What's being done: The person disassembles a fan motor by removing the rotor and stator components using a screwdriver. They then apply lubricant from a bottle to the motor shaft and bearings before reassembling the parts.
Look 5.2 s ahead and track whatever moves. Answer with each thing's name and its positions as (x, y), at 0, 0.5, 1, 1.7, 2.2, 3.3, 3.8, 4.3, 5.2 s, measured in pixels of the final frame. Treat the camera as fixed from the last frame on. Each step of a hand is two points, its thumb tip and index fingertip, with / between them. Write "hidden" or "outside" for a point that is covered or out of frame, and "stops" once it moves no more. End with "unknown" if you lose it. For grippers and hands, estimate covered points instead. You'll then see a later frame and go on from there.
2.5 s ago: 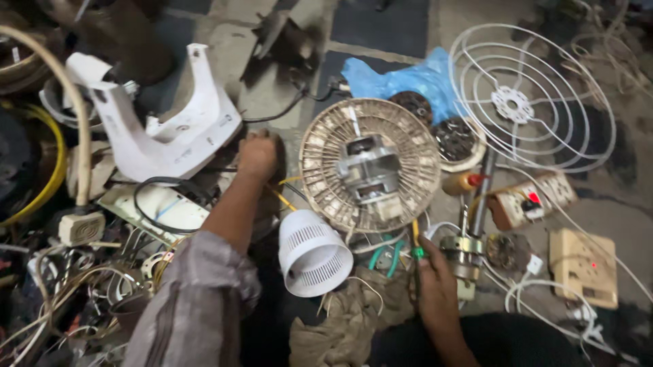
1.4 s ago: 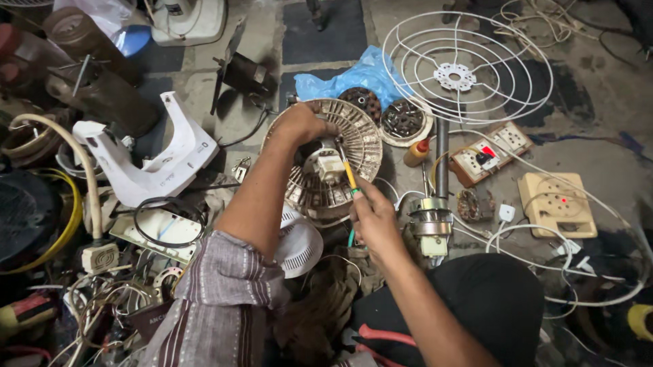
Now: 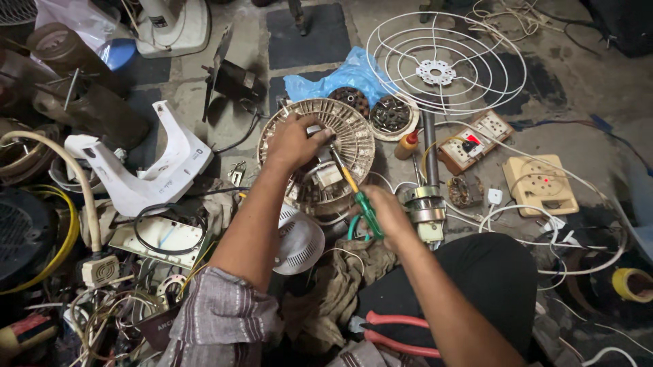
green-handled screwdriver with yellow shaft: (356, 191) (354, 190) (354, 188) (364, 203) (379, 213) (358, 204) (358, 215) (362, 215) (344, 248)
grey motor stator with rear housing: (324, 168) (321, 166) (325, 168) (325, 169) (326, 170) (328, 173) (327, 173) (329, 173) (313, 161)
grey metal motor end bracket: (316, 133) (314, 133) (316, 134) (319, 135) (319, 135) (320, 137) (319, 137) (320, 138) (300, 139)
left hand: (329, 134)/(319, 127) (325, 138)/(321, 129) (328, 140)/(322, 129) (326, 141)/(321, 128) (327, 141)/(321, 128) (327, 144)/(320, 128) (326, 142)/(321, 128) (327, 143)/(320, 128) (298, 195)/(299, 194)
right hand: (361, 191)/(358, 186) (358, 199)/(357, 187) (351, 184)/(353, 187) (349, 172)/(347, 169) (352, 166)/(353, 156) (342, 151)/(346, 154) (337, 152)/(341, 158) (339, 156)/(343, 160) (326, 200)/(324, 206)

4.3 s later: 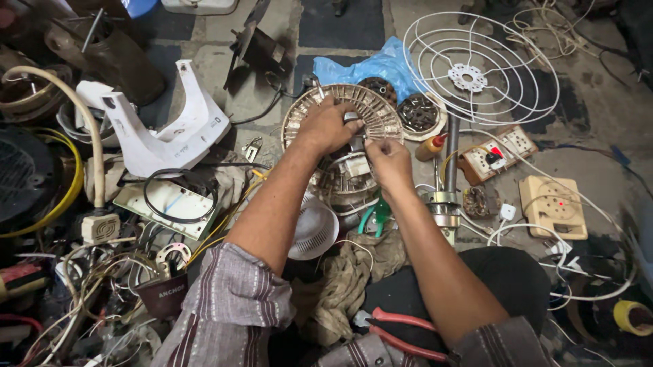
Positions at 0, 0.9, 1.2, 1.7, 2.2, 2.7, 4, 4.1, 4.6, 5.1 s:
green-handled screwdriver with yellow shaft: (382, 204) (366, 234) (365, 217) stops
grey motor stator with rear housing: (353, 157) (346, 141) (346, 141) (355, 136) (367, 162) (408, 206) (397, 141) (390, 138) (386, 142) (393, 147)
grey metal motor end bracket: (351, 119) (335, 118) (335, 118) (328, 121) (337, 127) (265, 151) (283, 157) (282, 157) (279, 162) (289, 166)
teal rotor with steel shaft: hidden hidden hidden hidden hidden (284, 151) (299, 158) (300, 158) (300, 162) (310, 165)
left hand: (360, 126)/(353, 109) (327, 174)/(326, 174) (252, 142)/(244, 140) (338, 130)/(312, 112) (333, 121)/(319, 108) (242, 138)/(266, 131) (261, 145)/(277, 140) (260, 146)/(280, 141) (257, 151)/(288, 149) (263, 154)/(298, 146)
right hand: (367, 141)/(369, 145) (353, 184)/(348, 190) (339, 195)/(361, 171) (329, 148)/(364, 121) (346, 180)/(388, 134) (395, 231)/(434, 177) (379, 143)/(414, 117) (369, 147)/(408, 113) (374, 165)/(407, 107) (388, 177)/(421, 124)

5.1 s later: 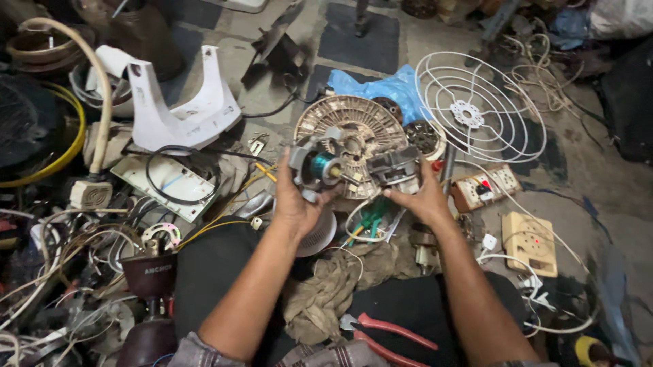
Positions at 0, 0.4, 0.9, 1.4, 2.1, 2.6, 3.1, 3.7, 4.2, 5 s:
grey metal motor end bracket: (305, 165) (309, 164) (343, 180) (335, 180) (230, 130) (245, 157) (255, 140) (255, 145) (264, 151) (264, 151)
teal rotor with steel shaft: (324, 168) (330, 169) (355, 192) (351, 201) (385, 229) (364, 215) (327, 193) (312, 182) (329, 200) (261, 180)
left hand: (284, 150)/(316, 149) (290, 151)/(317, 151) (324, 172)/(334, 173) (314, 172)/(329, 151) (192, 125)/(239, 118) (228, 139)/(250, 146) (227, 135)/(247, 144) (238, 138)/(257, 143) (270, 171)/(264, 163) (280, 190)/(264, 169)
right hand: (387, 194)/(422, 152) (405, 190)/(431, 157) (340, 205)/(363, 173) (342, 210)/(355, 191) (388, 235)/(390, 223) (388, 211)/(379, 216) (355, 191)/(339, 191) (342, 185)/(331, 180) (341, 206)/(346, 194) (440, 237)/(444, 229)

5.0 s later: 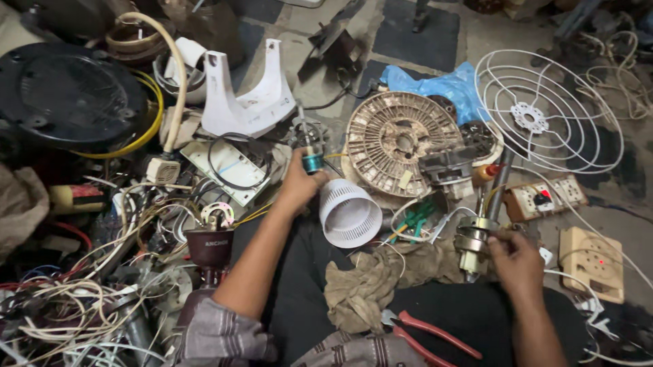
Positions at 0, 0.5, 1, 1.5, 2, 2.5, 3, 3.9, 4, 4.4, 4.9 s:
brass-coloured motor cover with silver rotor and shaft: (476, 230) (476, 230) (476, 230) (476, 230) (488, 235) (518, 224) (506, 226) (365, 190) (343, 180) (348, 189) (281, 169)
round metal motor end cover: (471, 247) (471, 247) (471, 247) (471, 247) (482, 253) (509, 246) (487, 261) (436, 279) (441, 281) (442, 273) (423, 256)
left hand: (328, 174)/(314, 153) (317, 175)/(304, 153) (312, 169)/(304, 154) (306, 155)/(310, 167) (318, 180)/(304, 167) (315, 177)/(301, 164) (388, 219)/(384, 179) (365, 207)/(360, 178) (339, 190)/(345, 169) (332, 192)/(349, 178) (255, 168)/(282, 161)
right hand: (488, 237)/(492, 230) (448, 259)/(452, 249) (448, 259)/(451, 247) (473, 256)/(476, 255) (479, 260)/(492, 243) (503, 253)/(524, 249) (508, 282)/(517, 259) (431, 304)/(433, 257) (434, 309)/(440, 258) (429, 305)/(449, 251) (413, 280)/(435, 237)

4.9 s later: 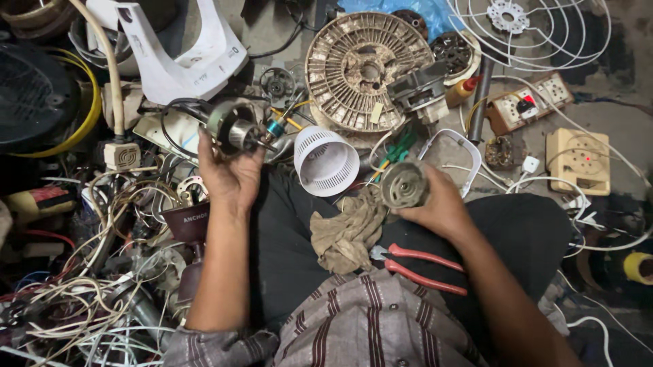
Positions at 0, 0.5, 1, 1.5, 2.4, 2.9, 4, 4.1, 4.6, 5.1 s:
brass-coloured motor cover with silver rotor and shaft: (231, 125) (248, 128) (312, 138) (334, 144) (343, 146) (350, 154) (337, 156) (341, 159) (358, 178) (362, 176)
round metal motor end cover: (404, 187) (392, 195) hidden hidden hidden hidden (396, 197) stops
oil bottle with red nozzle: (459, 93) (459, 93) (459, 93) (459, 93) (459, 93) (459, 93) (459, 93) (459, 93) (468, 77) (475, 78)
left hand: (198, 131)/(230, 116) (222, 137)/(246, 119) (286, 153)/(301, 129) (318, 163)/(318, 143) (329, 162)/(329, 143) (346, 175)/(335, 137) (299, 143)/(330, 139) (303, 144)/(336, 140) (320, 152)/(371, 161) (328, 156)/(364, 159)
right hand: (398, 212)/(414, 164) (391, 200)/(393, 169) (349, 162)/(352, 162) (334, 174)/(344, 143) (343, 172)/(351, 148) (353, 184)/(360, 151) (415, 157)/(421, 140) (463, 136)/(479, 119) (458, 99)/(480, 77) (465, 86)/(486, 74)

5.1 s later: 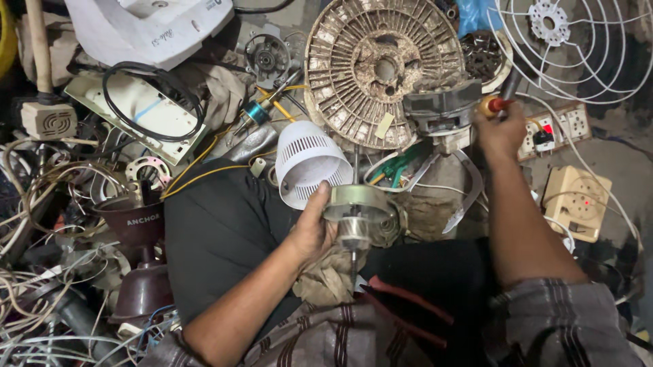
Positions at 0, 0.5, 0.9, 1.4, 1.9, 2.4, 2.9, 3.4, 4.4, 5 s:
brass-coloured motor cover with silver rotor and shaft: (357, 211) (373, 202) (388, 212) (391, 215) (395, 215) (399, 205) (369, 186) (359, 188) (339, 174) (347, 180)
oil bottle with red nozzle: (491, 107) (447, 212) (410, 230) (407, 232) (413, 227) (427, 223) (511, 188) (496, 140) (482, 178) (482, 178)
left hand: (323, 183)/(363, 191) (338, 187)/(367, 188) (351, 192)/(379, 186) (353, 195)/(387, 190) (353, 197)/(388, 188) (354, 191)/(389, 182) (333, 190)/(356, 179) (327, 188)/(346, 183) (312, 172)/(344, 144) (332, 189)/(352, 150)
right hand: (477, 112)/(502, 104) (455, 213)/(471, 184) (444, 218)/(437, 201) (451, 220)/(437, 205) (453, 216)/(441, 202) (458, 226)/(453, 196) (492, 184)/(513, 175) (475, 141)/(499, 135) (363, 198)/(359, 181) (363, 205)/(355, 196)

